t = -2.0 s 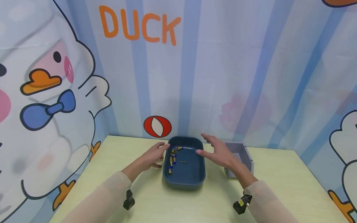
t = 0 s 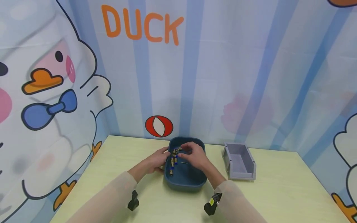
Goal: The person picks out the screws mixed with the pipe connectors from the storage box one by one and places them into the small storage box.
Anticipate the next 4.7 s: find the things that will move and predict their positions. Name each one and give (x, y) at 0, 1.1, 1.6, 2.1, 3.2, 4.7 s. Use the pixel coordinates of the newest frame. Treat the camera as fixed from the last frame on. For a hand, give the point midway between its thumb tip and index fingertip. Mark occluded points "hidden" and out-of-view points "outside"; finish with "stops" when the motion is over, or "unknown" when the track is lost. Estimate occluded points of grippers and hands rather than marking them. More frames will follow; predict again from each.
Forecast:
right hand: (180, 147) (181, 153) (182, 156) (182, 158) (183, 158) (182, 156)

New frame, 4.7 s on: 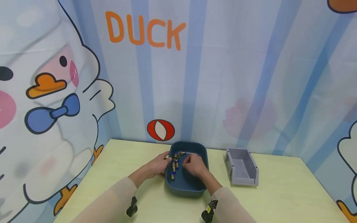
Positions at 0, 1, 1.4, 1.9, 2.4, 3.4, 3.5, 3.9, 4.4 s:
thin metal screw: hidden (181, 162) (181, 159) (191, 157) (197, 155) (208, 152) (210, 152) (215, 152) (221, 150)
right hand: (183, 160) (181, 158) (182, 157) (189, 154) (196, 152) (206, 150) (207, 149) (212, 149) (218, 148)

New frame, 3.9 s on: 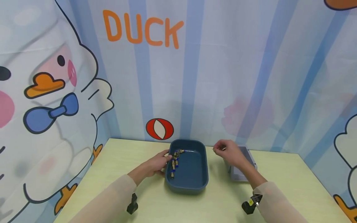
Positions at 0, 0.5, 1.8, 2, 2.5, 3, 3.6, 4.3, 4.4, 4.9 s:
thin metal screw: (214, 149) (220, 148) (232, 148) (233, 148) (235, 151) (235, 154) (234, 156) hidden hidden hidden
right hand: (211, 147) (217, 146) (228, 146) (229, 146) (229, 148) (230, 151) stops

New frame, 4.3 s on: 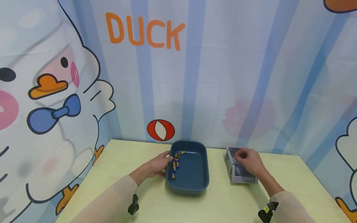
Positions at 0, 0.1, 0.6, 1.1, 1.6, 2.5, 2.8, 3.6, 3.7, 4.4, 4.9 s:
right hand: (230, 153) (230, 153) (230, 153) (229, 152) (224, 149) (211, 147) (205, 146) (197, 146) (195, 146) (190, 148) (188, 148)

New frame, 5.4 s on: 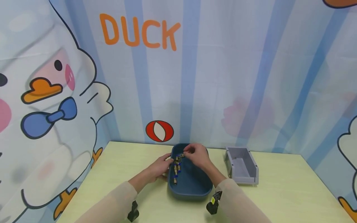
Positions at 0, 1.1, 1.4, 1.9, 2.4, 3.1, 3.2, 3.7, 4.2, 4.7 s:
right hand: (183, 149) (180, 153) (181, 154) stops

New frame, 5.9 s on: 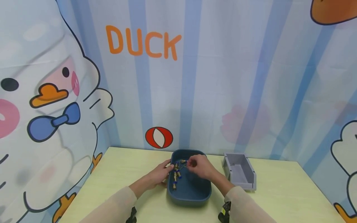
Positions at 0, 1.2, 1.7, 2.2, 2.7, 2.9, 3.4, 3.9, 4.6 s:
thin metal screw: (186, 166) (197, 165) (201, 163) (209, 160) (213, 158) (214, 157) (218, 156) (223, 155) (229, 155)
right hand: (187, 163) (197, 162) (201, 160) (208, 158) (212, 156) (212, 156) (216, 154) (221, 153) (227, 152)

